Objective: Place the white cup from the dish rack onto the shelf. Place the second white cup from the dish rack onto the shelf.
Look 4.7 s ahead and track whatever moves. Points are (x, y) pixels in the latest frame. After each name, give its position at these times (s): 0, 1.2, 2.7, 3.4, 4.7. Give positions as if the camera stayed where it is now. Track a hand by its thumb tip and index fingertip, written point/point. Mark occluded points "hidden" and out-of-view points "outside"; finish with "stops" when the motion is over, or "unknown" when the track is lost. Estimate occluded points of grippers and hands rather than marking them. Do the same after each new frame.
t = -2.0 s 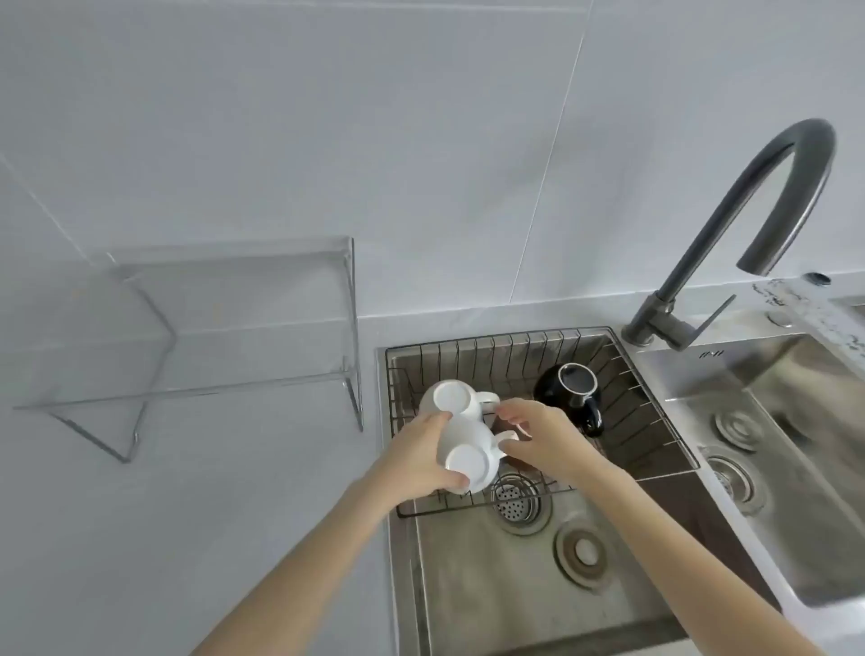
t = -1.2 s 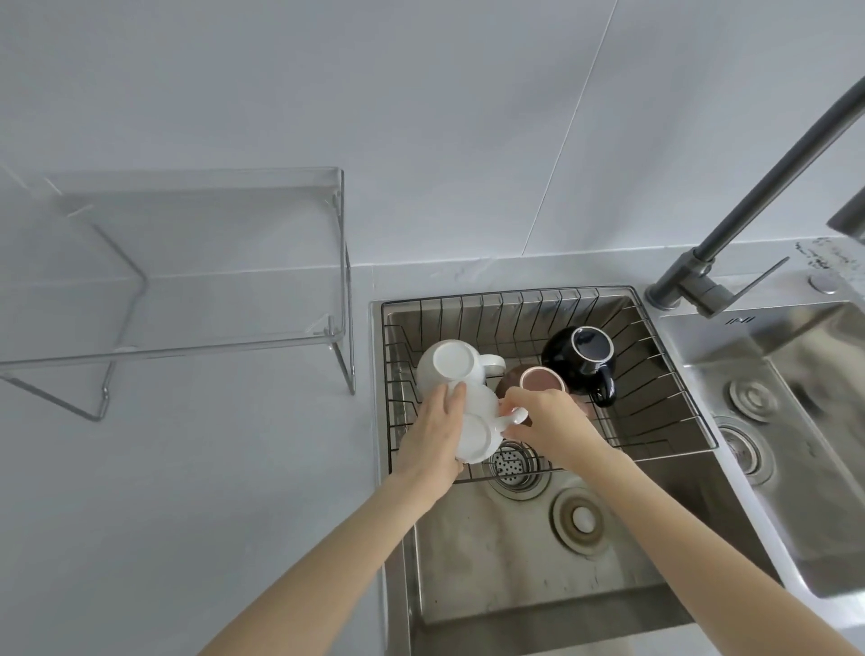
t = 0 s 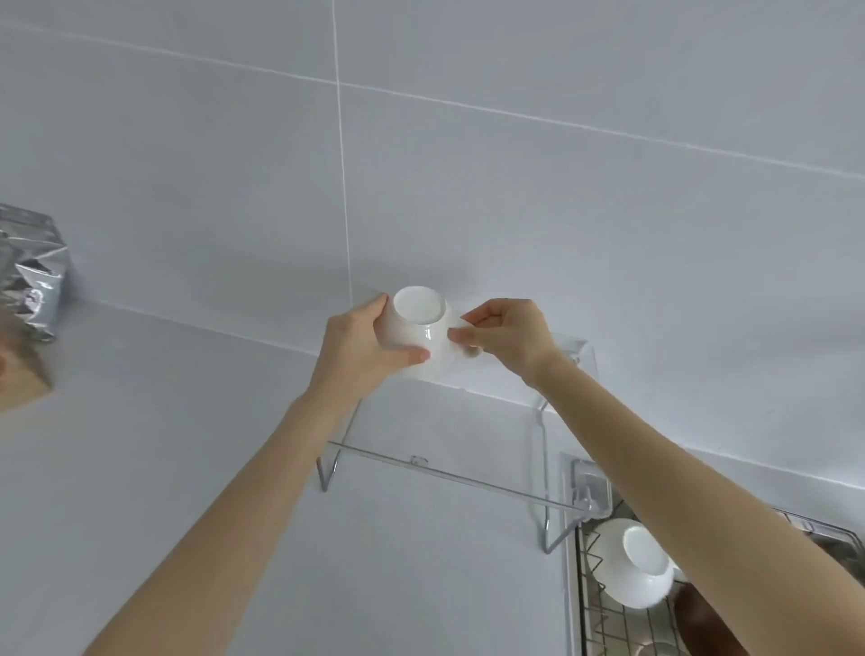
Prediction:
white cup: (420, 329) (397, 327) stops
white cup: (632, 563) (632, 563) (663, 535) (522, 401) (392, 410)
left hand: (434, 357)/(404, 321) (514, 364)/(503, 303) (681, 569)/(658, 491) (530, 449)/(523, 399) (419, 419)/(420, 326)
right hand: (448, 339)/(460, 333) (532, 319)/(525, 292) (712, 545)/(708, 532) (583, 418)/(591, 407) (456, 417)/(459, 367)

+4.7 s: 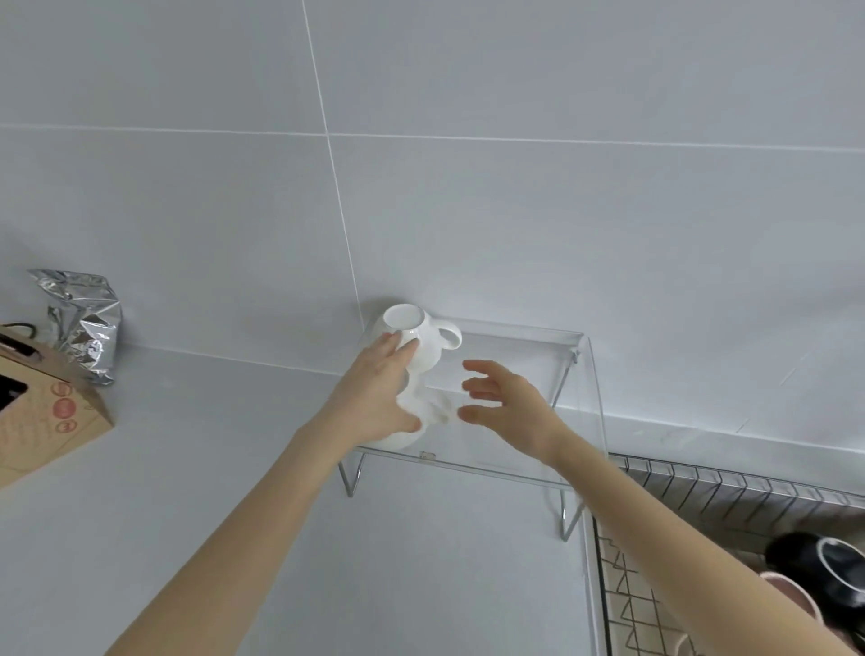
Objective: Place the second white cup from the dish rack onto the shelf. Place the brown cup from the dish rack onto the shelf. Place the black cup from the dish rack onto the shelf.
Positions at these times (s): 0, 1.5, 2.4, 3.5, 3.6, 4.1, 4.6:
white cup: (407, 417) (379, 407) stops
brown cup: (787, 598) (769, 619) (542, 357) (526, 360) (532, 353) (524, 352) (524, 352)
left hand: (425, 418)/(420, 335) outside/(759, 568) (568, 380)/(544, 319) (538, 354)/(517, 326) (560, 355)/(527, 317) (845, 565)/(787, 481) (840, 602)/(805, 532)
right hand: (459, 414)/(459, 369) outside/(832, 643) (593, 359)/(591, 346) (585, 347)/(570, 325) (629, 343)/(611, 317) outside outside

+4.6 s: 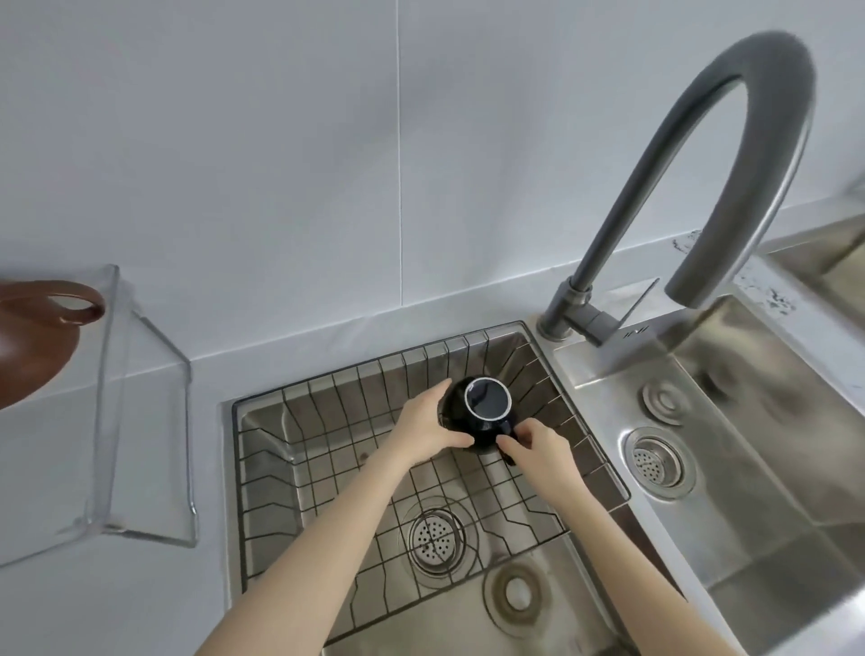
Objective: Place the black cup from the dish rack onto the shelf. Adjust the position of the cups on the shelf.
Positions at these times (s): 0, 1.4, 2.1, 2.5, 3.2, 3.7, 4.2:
black cup: (478, 411) outside outside outside outside stops
left hand: (474, 441)/(455, 383) outside outside outside outside outside outside
right hand: (500, 438)/(510, 440) outside outside (6, 472)/outside (46, 318)/(43, 307) (90, 310)/(58, 322) (89, 308)/(64, 308)

